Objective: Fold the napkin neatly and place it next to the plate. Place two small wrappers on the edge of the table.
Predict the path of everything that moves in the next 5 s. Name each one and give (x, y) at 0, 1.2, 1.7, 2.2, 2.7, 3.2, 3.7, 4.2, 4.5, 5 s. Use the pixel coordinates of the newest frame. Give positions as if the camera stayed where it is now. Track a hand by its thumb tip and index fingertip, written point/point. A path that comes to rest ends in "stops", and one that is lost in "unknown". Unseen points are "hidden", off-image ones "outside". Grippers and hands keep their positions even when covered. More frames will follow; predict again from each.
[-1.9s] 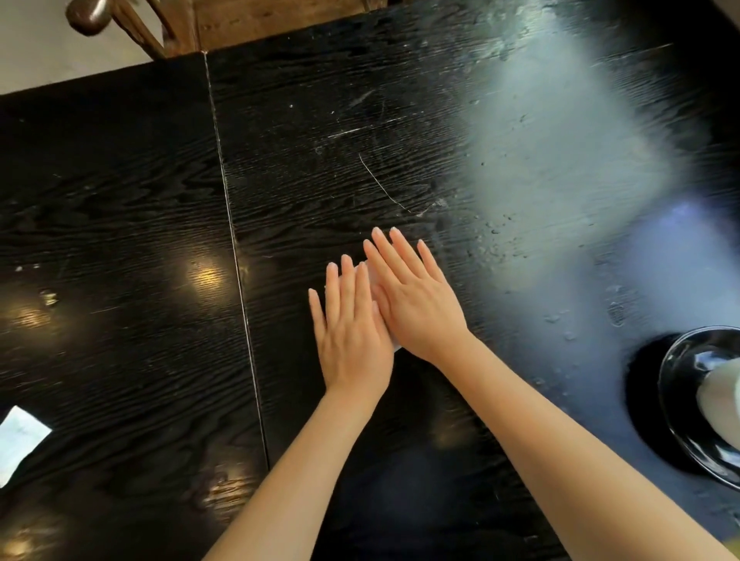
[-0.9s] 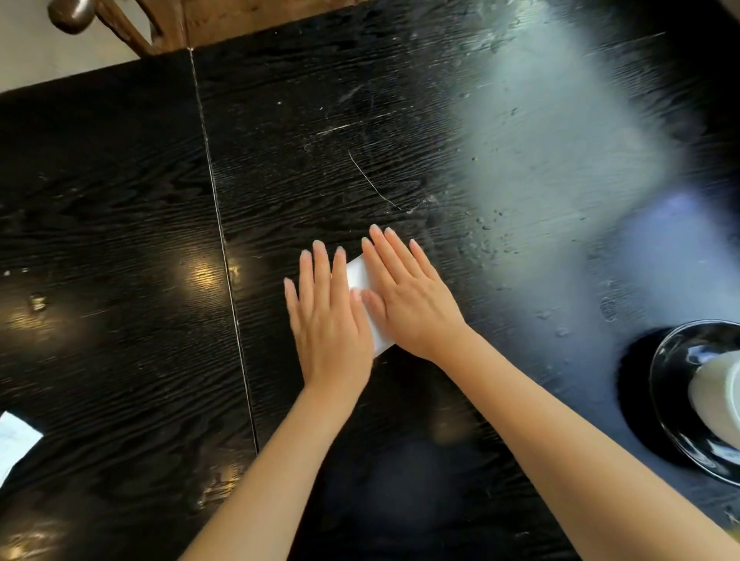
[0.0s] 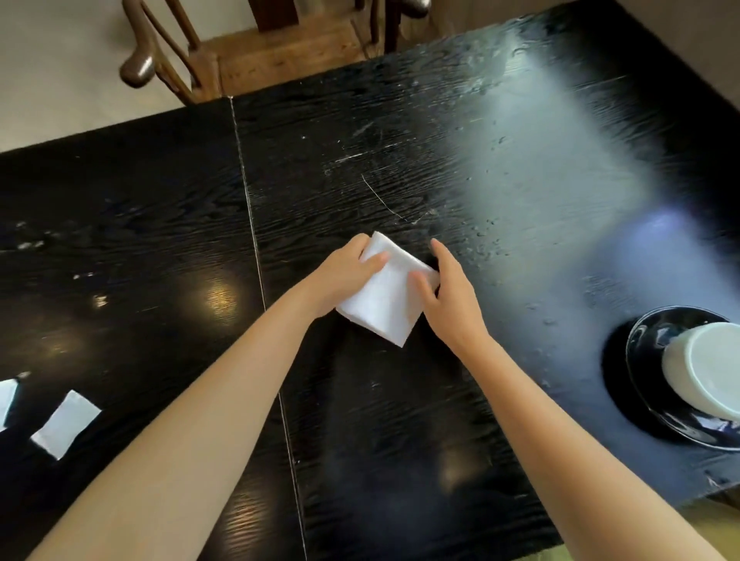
white folded napkin: (387, 289) outside outside outside outside outside stops
left hand: (388, 252)/(384, 255) outside outside outside outside outside outside/(736, 195) outside/(48, 275) outside outside
right hand: (415, 270)/(435, 237) outside outside outside outside outside outside (211, 255)/(272, 243) outside/(70, 315) (38, 421)/(73, 380)

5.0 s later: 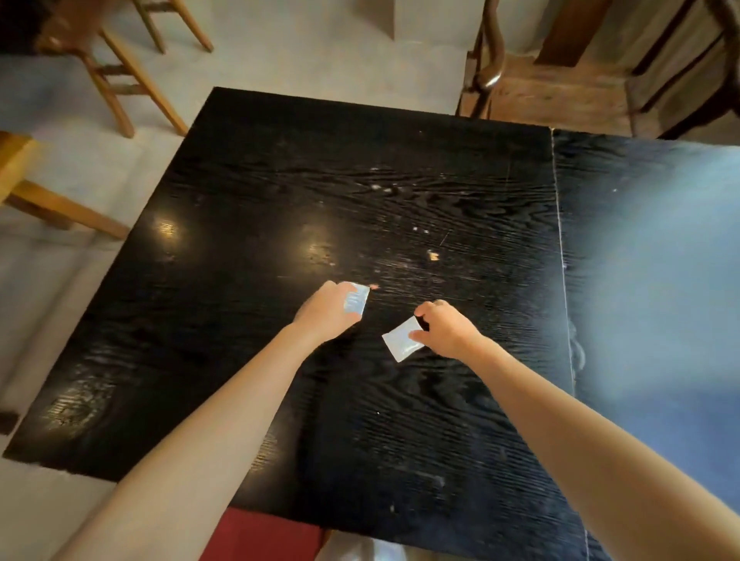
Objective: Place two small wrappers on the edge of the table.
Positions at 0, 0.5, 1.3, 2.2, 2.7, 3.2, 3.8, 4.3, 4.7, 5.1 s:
small silver-green wrapper: (356, 300) (355, 301) (463, 310) outside outside outside outside outside outside outside
small whitish wrapper: (404, 339) (401, 342) (473, 314) outside outside outside outside outside outside outside
left hand: (360, 315)/(353, 289) (351, 308)/(341, 286) (460, 318)/(479, 309) outside outside outside outside outside outside outside
right hand: (410, 333)/(418, 312) (409, 336)/(411, 323) (474, 301)/(472, 285) outside outside outside outside outside outside outside

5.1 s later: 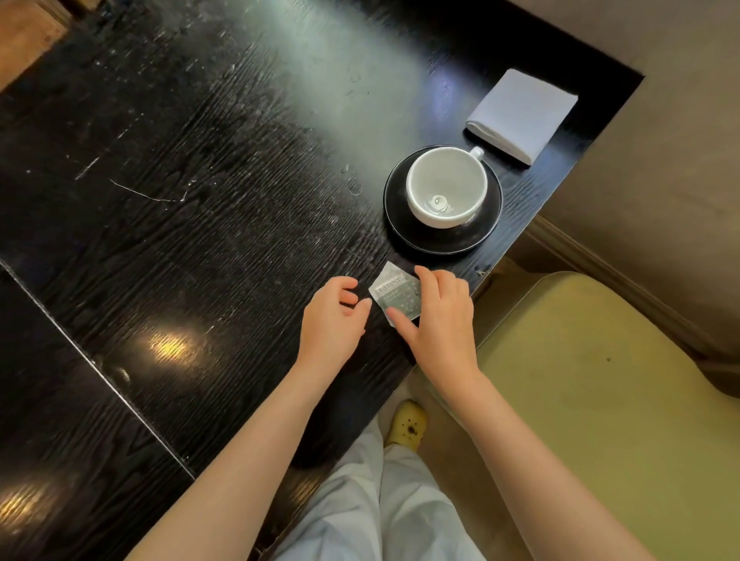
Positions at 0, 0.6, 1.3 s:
left hand: (365, 295)/(354, 279) (367, 286)/(370, 285) (367, 285)/(370, 276)

